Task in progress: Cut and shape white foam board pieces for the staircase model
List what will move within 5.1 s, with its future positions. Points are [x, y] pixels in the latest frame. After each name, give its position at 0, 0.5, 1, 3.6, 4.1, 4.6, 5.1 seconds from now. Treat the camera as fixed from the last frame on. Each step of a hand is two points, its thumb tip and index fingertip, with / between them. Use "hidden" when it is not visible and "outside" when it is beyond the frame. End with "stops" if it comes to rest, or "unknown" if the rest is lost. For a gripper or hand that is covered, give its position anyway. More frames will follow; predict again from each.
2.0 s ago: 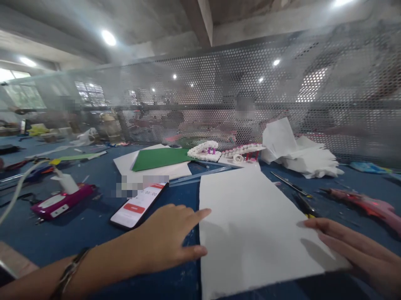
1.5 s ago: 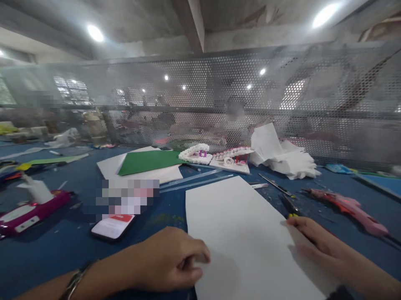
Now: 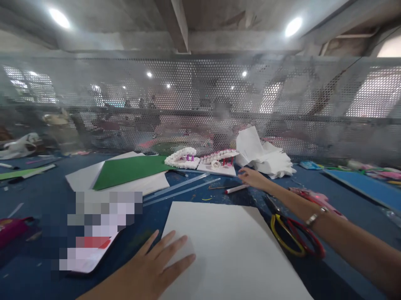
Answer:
large white foam board sheet: [229, 254] [242, 267] stops
foam staircase model with pink roses: [219, 161] [207, 181] [185, 217] [177, 240] [178, 232] [177, 229] [178, 222]
slim metal craft knife: [257, 189] [257, 189] [257, 189] hidden [253, 184] [239, 191] [220, 200]
small curled white foam piece: [216, 164] [221, 196] [230, 258] [243, 191] [215, 179] stops
left hand: outside/[195, 264] outside/[187, 257] outside/[144, 234] outside outside/[213, 266] outside/[205, 270] outside/[208, 258]

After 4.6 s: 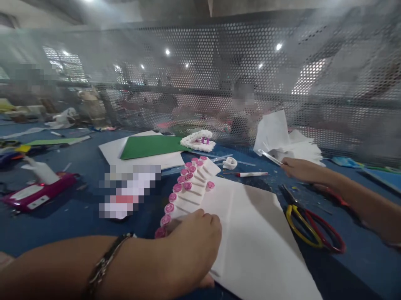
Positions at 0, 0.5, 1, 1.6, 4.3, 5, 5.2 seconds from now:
large white foam board sheet: [247, 238] [247, 238] [247, 238] [241, 238] [228, 246] [210, 211] [210, 219]
foam staircase model with pink roses: [191, 200] [192, 195] [194, 192] [185, 197] [246, 183] [246, 183] [241, 180]
slim metal craft knife: [255, 177] [234, 182] [237, 181] [227, 168] [287, 206] [312, 194] [287, 178]
left hand: [213, 286]/[214, 237] [210, 284]/[218, 228] [204, 252]/[222, 227] [203, 247]/[220, 240] outside/[221, 257] [208, 264]/[221, 243] [253, 246]/[250, 207]

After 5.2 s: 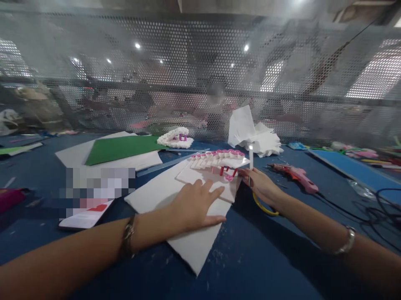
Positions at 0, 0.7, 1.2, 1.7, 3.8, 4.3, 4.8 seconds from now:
large white foam board sheet: [185, 208] [183, 197] [190, 189] stops
foam staircase model with pink roses: [213, 169] [210, 178] [207, 185] [203, 189] hidden hidden [204, 185]
slim metal craft knife: [251, 163] [234, 159] [220, 156] [220, 162] hidden hidden hidden
left hand: [224, 224]/[222, 192] [171, 254]/[167, 206] [176, 234]/[170, 188] [182, 245]/[176, 192] unknown

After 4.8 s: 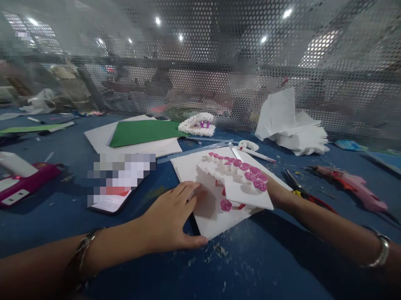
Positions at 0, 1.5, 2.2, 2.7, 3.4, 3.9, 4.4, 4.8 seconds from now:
slim metal craft knife: hidden [233, 148] [231, 148] [187, 149] [185, 160] [184, 161] [184, 161] [188, 160]
left hand: [205, 244]/[201, 195] [211, 248]/[204, 199] [202, 233]/[200, 191] [200, 226]/[202, 189] [200, 226]/[202, 189] [198, 221]/[190, 182] stops

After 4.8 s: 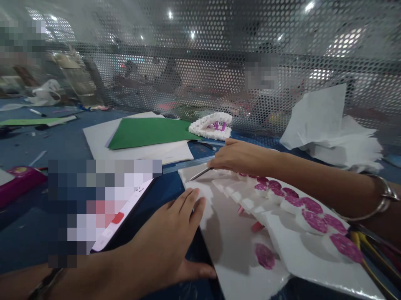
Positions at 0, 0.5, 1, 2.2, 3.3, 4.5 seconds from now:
slim metal craft knife: [201, 173] [208, 170] [214, 168] [229, 163] [235, 163] [220, 168]
left hand: [214, 275]/[203, 201] [215, 276]/[203, 202] [214, 275]/[203, 203] [215, 277]/[202, 203] [131, 167]/[142, 170] [227, 251]/[221, 212]
right hand: [218, 165]/[216, 172] [227, 160]/[224, 168] [234, 158]/[229, 166] [247, 157]/[244, 162] [249, 160]/[244, 164] [234, 164]/[233, 168]

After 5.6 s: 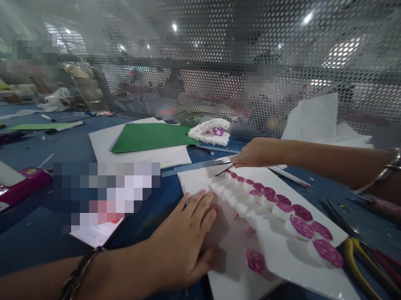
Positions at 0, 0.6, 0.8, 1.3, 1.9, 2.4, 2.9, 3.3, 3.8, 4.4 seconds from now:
large white foam board sheet: [243, 225] [243, 225] [243, 225] [243, 225] [243, 225] [255, 224] [249, 216] [290, 251] [312, 281] outside
foam staircase model with pink roses: [266, 227] [266, 227] [266, 227] [266, 227] [266, 227] [265, 228] [267, 226] [267, 267] outside outside
slim metal craft knife: [226, 169] [228, 168] [228, 168] [233, 167] [230, 166] [251, 131] [290, 178] [328, 192] [357, 215] [387, 237]
right hand: [237, 167]/[238, 165] [239, 163]/[241, 163] [240, 163]/[243, 163] [243, 165]/[246, 165] [243, 164]/[245, 165] [257, 133]/[255, 139] [300, 194]/[291, 200] [338, 212]/[322, 221] [369, 238]/[365, 247] outside

